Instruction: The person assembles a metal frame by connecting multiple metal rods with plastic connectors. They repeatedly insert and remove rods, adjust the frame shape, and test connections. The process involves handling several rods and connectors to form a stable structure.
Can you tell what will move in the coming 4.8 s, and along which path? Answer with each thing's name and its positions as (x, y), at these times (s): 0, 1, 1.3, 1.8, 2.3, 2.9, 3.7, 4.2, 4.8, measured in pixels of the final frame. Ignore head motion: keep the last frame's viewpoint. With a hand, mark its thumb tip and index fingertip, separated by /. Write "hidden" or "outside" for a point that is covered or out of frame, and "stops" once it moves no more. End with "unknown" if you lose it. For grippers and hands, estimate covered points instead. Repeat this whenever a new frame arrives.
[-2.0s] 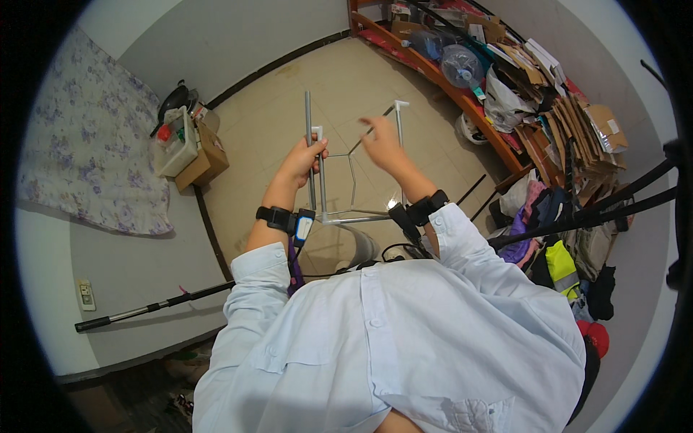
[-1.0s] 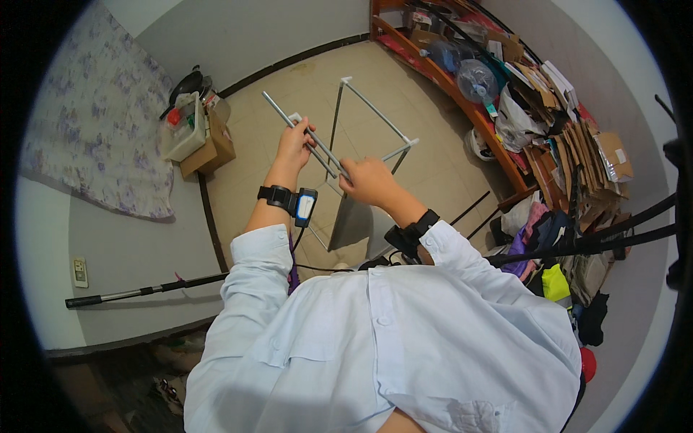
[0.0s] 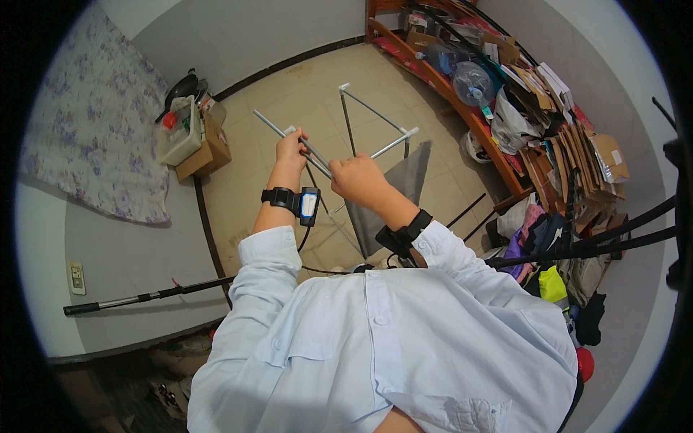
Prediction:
metal rack frame with white connectors and gray fabric: (361, 176) (328, 161) (338, 165) (343, 157) (347, 151) (351, 144) (358, 160) (371, 155) (370, 167)
gray metal rod: (297, 143) (285, 138) (288, 147) (265, 149) (272, 145) (277, 152) (304, 141) (301, 132) (337, 145)
left hand: (298, 126)/(300, 129) (299, 129)/(300, 139) (292, 134)/(300, 140) (267, 135)/(279, 134) (275, 132)/(289, 139) (281, 139)/(298, 147) (315, 127)/(323, 143) (320, 130)/(309, 134) (355, 143)/(345, 145)
right hand: (339, 176)/(342, 174) (367, 107)/(388, 86) (367, 84)/(378, 77) (366, 85)/(367, 81) (389, 96)/(391, 90) (394, 104)/(396, 98) (408, 109)/(411, 99) (398, 125)/(400, 114) (398, 136)/(402, 126)

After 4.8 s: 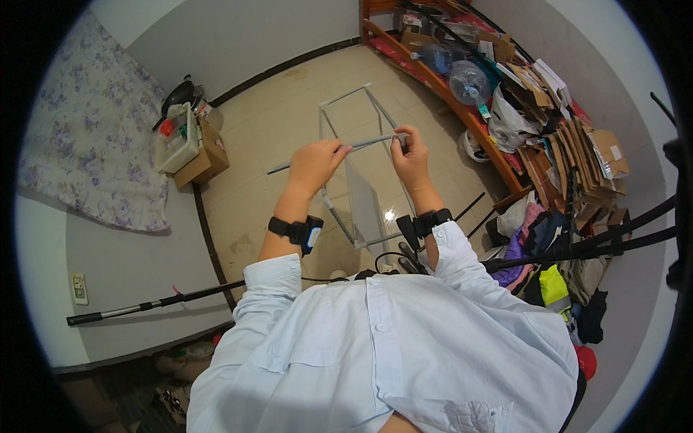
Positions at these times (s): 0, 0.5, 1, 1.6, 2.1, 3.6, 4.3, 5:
metal rack frame with white connectors and gray fabric: (366, 173) (344, 179) (353, 177) (359, 172) (368, 170) (384, 204) (374, 203) (345, 204)
gray metal rod: (331, 152) (323, 155) (317, 155) (331, 135) (344, 120) (406, 123) (395, 139) (375, 150)
left hand: (350, 149)/(340, 152) (343, 150)/(333, 154) (344, 146)/(330, 154) (335, 129)/(327, 123) (313, 150)/(322, 156) (351, 149)/(352, 142) (356, 151)/(347, 144) (332, 146)/(327, 147)
right hand: (393, 140)/(396, 131) (380, 140)/(383, 129) (374, 137)/(378, 120) (392, 125)/(396, 114) (399, 126)/(404, 117) (344, 122)/(347, 139) (358, 108)/(354, 125) (341, 133)/(331, 138)

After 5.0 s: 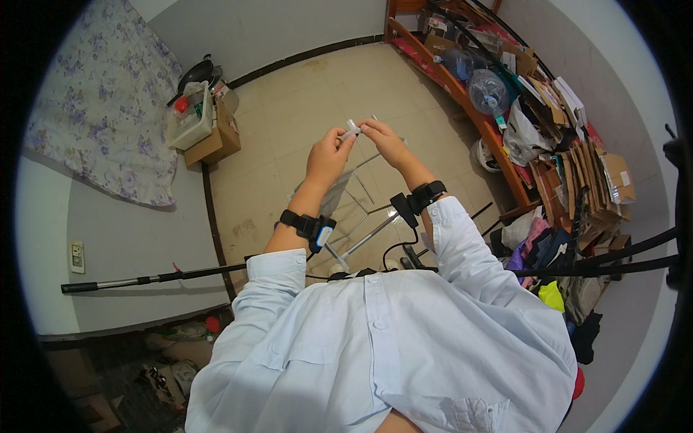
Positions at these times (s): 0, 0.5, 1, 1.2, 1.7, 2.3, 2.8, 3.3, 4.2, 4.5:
metal rack frame with white connectors and gray fabric: (360, 197) (354, 192) (355, 196) (353, 194) (353, 188) (350, 184) (352, 179) (354, 179) (360, 178) (372, 179)
gray metal rod: (395, 146) (394, 156) (400, 162) (405, 165) (399, 154) (385, 143) (388, 139) (392, 139) (418, 138) (433, 141)
left hand: (353, 137)/(347, 138) (348, 132)/(334, 142) (358, 142)/(343, 150) (349, 136)/(336, 143) (338, 116)/(339, 132) (343, 121)/(345, 119) (348, 119)/(346, 113) (352, 119)/(351, 111) (340, 111)/(347, 107) (347, 104)/(357, 106)
right hand: (363, 126)/(353, 129) (343, 144)/(341, 142) (349, 152)/(350, 151) (365, 148)/(369, 149) (349, 138)/(346, 123) (362, 115)/(356, 103) (365, 111)/(365, 101) (367, 110)/(371, 101) (357, 116)/(357, 95) (375, 114)/(373, 91)

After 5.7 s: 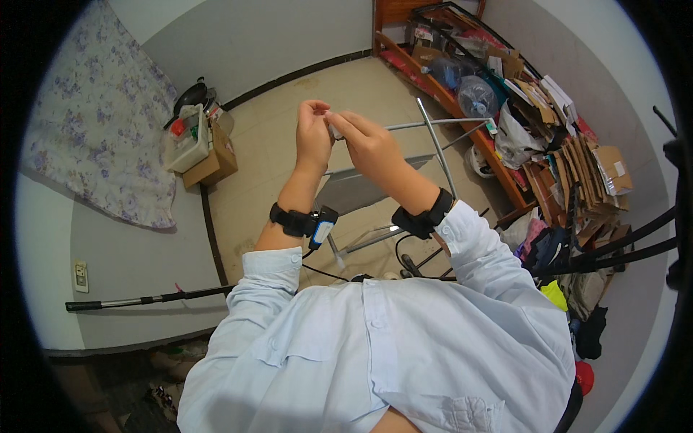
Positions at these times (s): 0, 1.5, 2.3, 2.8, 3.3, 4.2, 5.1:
metal rack frame with white connectors and gray fabric: (379, 184) (354, 182) (360, 186) (367, 188) (370, 186) (378, 196) (358, 160)
gray metal rod: (437, 145) (397, 127) (410, 135) (417, 135) (420, 132) (435, 140) (371, 98)
left hand: (324, 116)/(325, 107) (332, 132)/(325, 131) (321, 119)/(327, 117) (322, 116)/(328, 116) (322, 113)/(328, 112) (345, 112)/(335, 121) (322, 119)/(322, 141)
right hand: (349, 133)/(332, 116) (339, 144)/(335, 137) (342, 126)/(341, 123) (347, 124)/(347, 121) (348, 121)/(347, 118) (352, 121)/(351, 118) (393, 124)/(400, 106)

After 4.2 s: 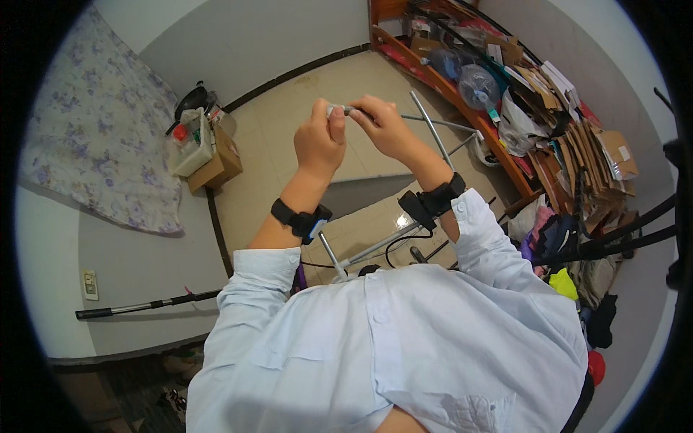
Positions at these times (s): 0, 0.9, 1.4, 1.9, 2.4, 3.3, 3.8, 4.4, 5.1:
metal rack frame with white connectors and gray fabric: (379, 189) (359, 154) (349, 158) (380, 171) (390, 173) (372, 172) (368, 191) (362, 193) (355, 176)
gray metal rod: (433, 130) (369, 91) (358, 89) (372, 96) (400, 102) (376, 97) (377, 112) (380, 113) (387, 101)
left hand: (340, 107)/(331, 117) (318, 115)/(320, 137) (295, 119)/(298, 142) (305, 120)/(320, 138) (317, 116)/(329, 133) (328, 120)/(336, 137) (325, 124)/(330, 144) (329, 120)/(331, 140) (318, 113)/(324, 129)
right hand: (349, 115)/(348, 112) (392, 116)/(399, 98) (385, 108)/(387, 103) (403, 103)/(407, 103) (426, 112)/(430, 111) (406, 115)/(413, 115) (393, 124)/(391, 118) (400, 128)/(399, 123) (413, 116)/(405, 121)

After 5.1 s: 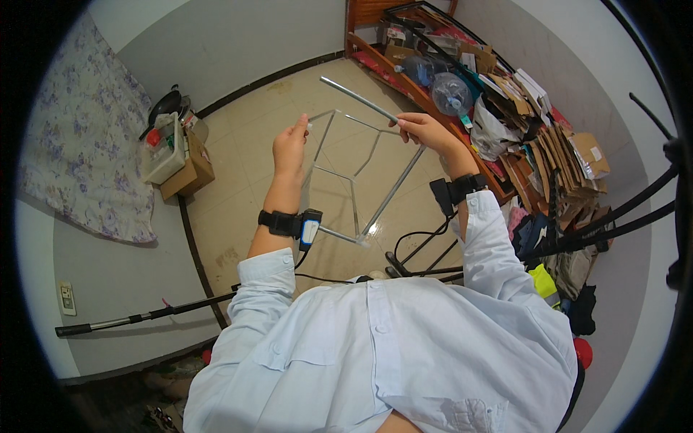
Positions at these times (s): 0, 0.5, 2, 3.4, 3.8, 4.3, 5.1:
metal rack frame with white connectors and gray fabric: (341, 180) (344, 188) (346, 173) (356, 193) (355, 188) (355, 187) (350, 190)
gray metal rod: (374, 106) (362, 133) (398, 74) (393, 82) (389, 84) (386, 84) (374, 114)
left hand: (305, 115)/(310, 133) (297, 115)/(301, 135) (285, 112)/(297, 125) (311, 125)/(320, 139) (305, 124)/(315, 136) stops
right hand: (398, 121)/(389, 126) (391, 140)/(385, 143) (411, 101)/(406, 107) (406, 106)/(398, 110) (406, 108)/(396, 110) (402, 107)/(392, 109) (397, 127)/(391, 133)

